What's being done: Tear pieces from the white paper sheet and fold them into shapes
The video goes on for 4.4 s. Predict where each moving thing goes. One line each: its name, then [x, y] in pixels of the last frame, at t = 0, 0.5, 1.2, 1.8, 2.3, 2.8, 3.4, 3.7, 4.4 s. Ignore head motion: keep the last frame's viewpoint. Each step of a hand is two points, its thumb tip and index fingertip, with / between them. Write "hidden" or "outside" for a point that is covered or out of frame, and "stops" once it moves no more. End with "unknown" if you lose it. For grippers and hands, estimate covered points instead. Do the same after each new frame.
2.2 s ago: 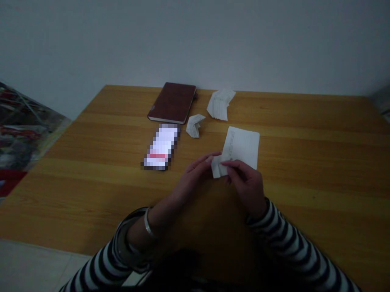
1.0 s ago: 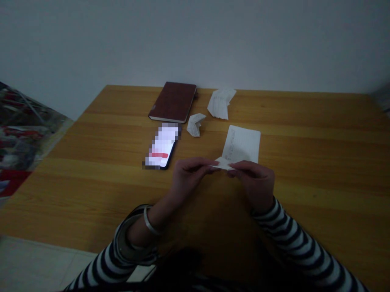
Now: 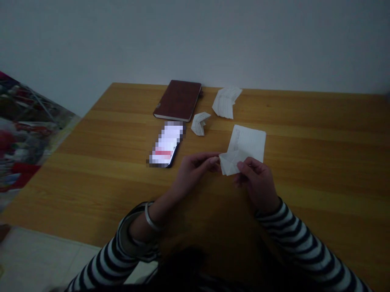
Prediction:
small folded white paper piece: [232, 162] [224, 166] [230, 165] [229, 167] [224, 167] [226, 172] [222, 169] [221, 170] [231, 177]
left hand: [219, 160]/[222, 157] [222, 162]/[222, 166] [227, 170]/[232, 162] [228, 173]/[234, 167] [225, 168]/[226, 166] [224, 164]/[228, 161] [218, 160]/[221, 168] [218, 159]/[218, 166] [227, 169]/[230, 167]
right hand: [237, 163]/[240, 173] [223, 174]/[223, 168] [233, 169]/[229, 168] [231, 169]/[229, 170] [227, 174]/[223, 169] [233, 172]/[227, 164] [224, 178]/[220, 168] [217, 183]/[216, 171] [233, 171]/[231, 170]

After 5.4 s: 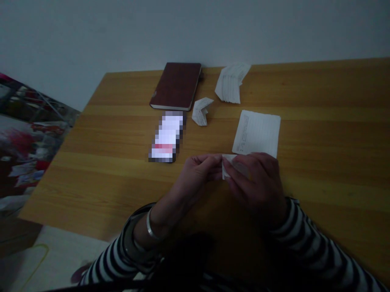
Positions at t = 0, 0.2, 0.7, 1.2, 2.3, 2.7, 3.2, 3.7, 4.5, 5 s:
small folded white paper piece: [230, 166] [230, 167] [232, 170] [229, 170] [231, 165] [235, 160] [240, 164] [237, 159] [230, 164] [241, 172]
left hand: [223, 156]/[226, 164] [224, 156]/[228, 162] [229, 160]/[232, 162] [228, 160]/[229, 163] [217, 148]/[218, 166] [235, 166]/[231, 174] [231, 168]/[235, 159] [234, 163]/[223, 165] [234, 159]/[234, 174] [235, 168]/[242, 166]
right hand: [229, 176]/[224, 163] [228, 178]/[226, 163] [236, 177]/[231, 166] [231, 176]/[225, 166] [230, 170]/[224, 187] [234, 167]/[229, 184] [250, 168]/[246, 163] [243, 165]/[248, 169] [235, 164]/[240, 158] [239, 159]/[238, 154]

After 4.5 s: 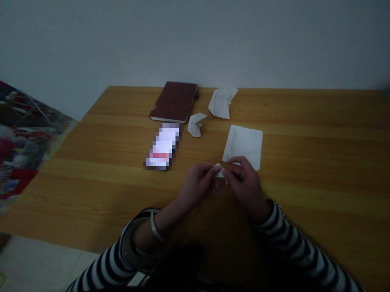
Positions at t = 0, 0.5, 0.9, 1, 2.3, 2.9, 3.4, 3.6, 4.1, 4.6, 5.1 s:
small folded white paper piece: [220, 171] [229, 178] [225, 175] [226, 175] [218, 173] [219, 172] [222, 173] [223, 175] [220, 173] [223, 175] [227, 177]
left hand: [223, 167]/[223, 180] [224, 175]/[230, 173] [228, 174]/[230, 183] [228, 173]/[233, 181] [226, 173]/[220, 162] [218, 177]/[225, 182] [223, 179]/[225, 182] [224, 178]/[223, 185] [214, 177]/[217, 180] [219, 177]/[220, 182] [223, 175]/[217, 185]
right hand: [224, 171]/[229, 166] [227, 167]/[227, 163] [225, 167]/[223, 167] [226, 166]/[224, 166] [220, 180]/[223, 175] [220, 178]/[217, 174] [224, 179]/[223, 176] [223, 180]/[225, 177] [216, 181]/[218, 176] [222, 179]/[222, 184] [224, 179]/[223, 184]

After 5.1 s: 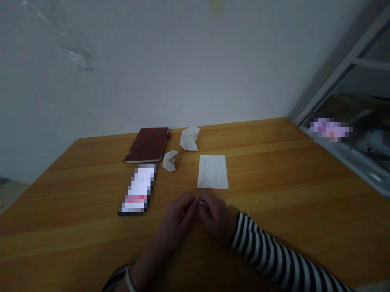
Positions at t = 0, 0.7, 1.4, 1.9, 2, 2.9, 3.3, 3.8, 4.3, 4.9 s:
small folded white paper piece: [201, 203] [202, 201] [204, 200] [202, 199] [201, 208] [191, 199] [193, 198] [195, 201] [195, 197] [197, 195]
left hand: [197, 202]/[195, 213] [199, 201]/[195, 213] [200, 200]/[197, 214] [199, 200]/[197, 210] [198, 201]/[199, 208] [178, 187]/[179, 195] [180, 187]/[180, 192] [193, 212]/[195, 199] [191, 204]/[193, 203] [193, 200]/[193, 200]
right hand: [199, 206]/[199, 211] [200, 204]/[200, 208] [203, 202]/[204, 209] [202, 199]/[200, 205] [200, 200]/[198, 204] [204, 195]/[200, 199] [194, 202]/[203, 203] [200, 206]/[204, 210] [201, 201]/[202, 205] [199, 199]/[201, 202]

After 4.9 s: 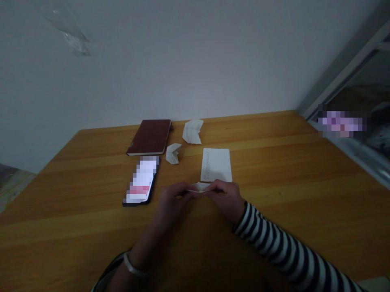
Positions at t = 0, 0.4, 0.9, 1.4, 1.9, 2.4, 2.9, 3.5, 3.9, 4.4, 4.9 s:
small folded white paper piece: [200, 187] [198, 188] [201, 191] [205, 192] [204, 190] [213, 183] [204, 188] [204, 190] [202, 190] [205, 190] [206, 193]
left hand: [197, 193]/[197, 193] [191, 193]/[193, 193] [193, 195]/[195, 197] [193, 196]/[196, 198] [194, 197]/[199, 193] [206, 204]/[206, 185] [199, 192]/[202, 187] [198, 200]/[200, 190] [199, 201]/[201, 193] stops
right hand: [203, 192]/[205, 195] [206, 188]/[203, 192] [212, 189]/[207, 193] [204, 194]/[204, 184] [206, 187]/[203, 183] [215, 184]/[210, 176] [211, 188]/[206, 185] [209, 191]/[205, 189] [208, 193]/[204, 193] [207, 191]/[203, 184] [205, 194]/[202, 192]

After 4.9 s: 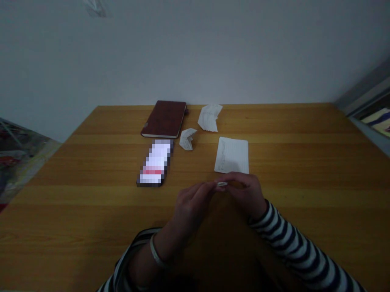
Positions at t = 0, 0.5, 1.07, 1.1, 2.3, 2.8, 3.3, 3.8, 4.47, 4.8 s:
small folded white paper piece: [222, 184] [222, 185] [222, 181] [222, 181] [221, 183] [217, 184] [223, 179] [235, 173] [228, 177] [220, 182]
left hand: [214, 192]/[218, 187] [215, 191]/[215, 190] [218, 186]/[218, 178] [218, 186]/[219, 179] [214, 188]/[220, 188] [212, 182]/[214, 187] [221, 184]/[224, 185] [217, 188]/[211, 192] [221, 185]/[229, 186] [218, 186]/[223, 187]
right hand: [221, 186]/[217, 183] [227, 183]/[221, 184] [226, 180]/[223, 177] [225, 180]/[224, 175] [221, 183]/[222, 185] [223, 186]/[221, 180] [228, 176]/[227, 179] [242, 168]/[244, 173] [224, 177]/[220, 171] [218, 183]/[213, 172]

